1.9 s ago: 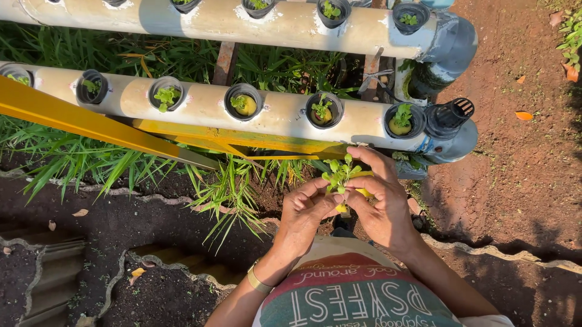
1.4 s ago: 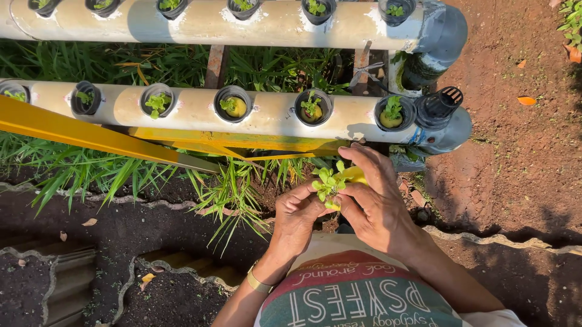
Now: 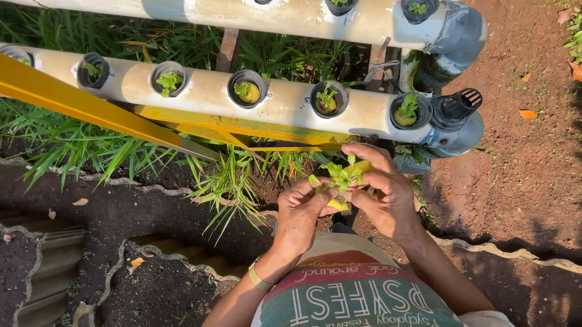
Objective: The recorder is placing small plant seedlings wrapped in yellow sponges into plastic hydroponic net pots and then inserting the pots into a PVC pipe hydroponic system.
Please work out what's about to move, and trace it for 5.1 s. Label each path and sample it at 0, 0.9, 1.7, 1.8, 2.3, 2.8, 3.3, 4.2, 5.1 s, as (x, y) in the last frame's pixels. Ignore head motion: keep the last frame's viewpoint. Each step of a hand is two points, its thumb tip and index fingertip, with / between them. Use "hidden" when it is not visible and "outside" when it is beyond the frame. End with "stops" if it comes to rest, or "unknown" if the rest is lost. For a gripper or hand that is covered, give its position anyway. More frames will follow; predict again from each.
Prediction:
left hand: (330, 192)/(334, 183) (324, 192)/(329, 177) (335, 197)/(334, 182) (334, 196)/(336, 182) (332, 203)/(336, 189) (328, 202)/(333, 181) (332, 209)/(337, 187) (333, 203)/(333, 201) (336, 209)/(338, 201)
right hand: (345, 193)/(352, 185) (340, 202)/(345, 189) (346, 193)/(351, 182) (344, 195)/(346, 184) (347, 204)/(341, 189) (346, 209)/(342, 191) (346, 213)/(334, 194) (348, 201)/(356, 176) (352, 201)/(363, 195)

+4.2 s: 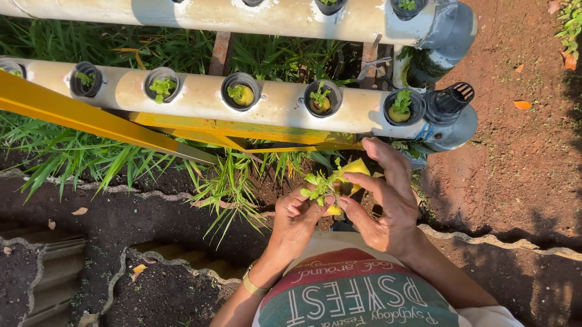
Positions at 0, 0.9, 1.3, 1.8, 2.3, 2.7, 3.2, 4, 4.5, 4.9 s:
left hand: (328, 202)/(329, 200) (331, 208)/(333, 199) (327, 201)/(327, 195) (326, 200)/(327, 192) (333, 198)/(327, 190) (332, 195)/(337, 189) (329, 191)/(334, 185) (335, 194)/(340, 187) (333, 194)/(340, 187) (332, 194)/(335, 189)
right hand: (342, 199)/(349, 173) (347, 199)/(357, 192) (351, 202)/(357, 194) (342, 205)/(352, 184) (350, 201)/(347, 183) (348, 200)/(341, 184) (344, 201)/(350, 188) stops

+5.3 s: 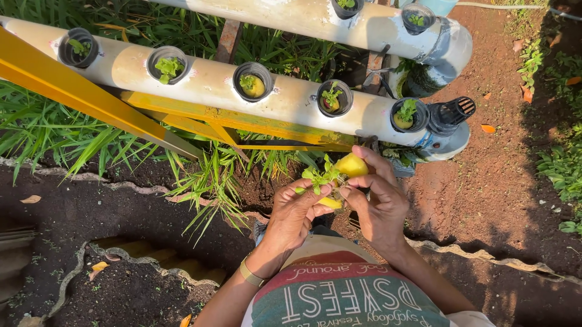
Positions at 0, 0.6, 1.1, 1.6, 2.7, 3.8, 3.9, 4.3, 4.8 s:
yellow sponge with bunch of seedlings: (334, 178) (333, 174) (331, 177) (333, 179) (335, 176) (345, 166) stops
left hand: (321, 188)/(322, 183) (326, 195)/(328, 182) (327, 199)/(329, 189) (320, 196)/(323, 187) (323, 195)/(330, 182) (325, 205)/(349, 178) (325, 207)/(350, 178) (339, 190)/(347, 173) (337, 188)/(352, 179)
right hand: (346, 189)/(348, 183) (342, 198)/(343, 186) (336, 197)/(346, 186) (341, 193)/(346, 188) (337, 200)/(337, 188) (352, 199)/(358, 189) (349, 198)/(353, 190) (343, 198)/(345, 190) (346, 200)/(344, 190)

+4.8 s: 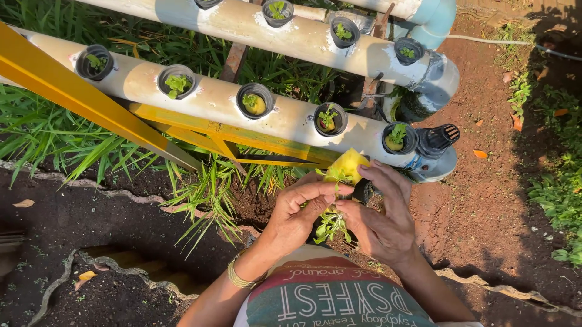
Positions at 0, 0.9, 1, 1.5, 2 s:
yellow sponge with bunch of seedlings: (340, 176) (288, 193) (288, 190) (283, 184) (295, 178)
small green seedling: (333, 224) (385, 181) (399, 150) (394, 118) (373, 126)
left hand: (334, 199)/(348, 191) (294, 209)/(297, 196) (291, 213)/(294, 201) (286, 207)/(290, 193) (294, 203)/(295, 177)
right hand: (342, 210)/(340, 200) (398, 173)/(390, 162) (411, 142)/(405, 135) (401, 140)/(401, 140) (345, 175)/(349, 160)

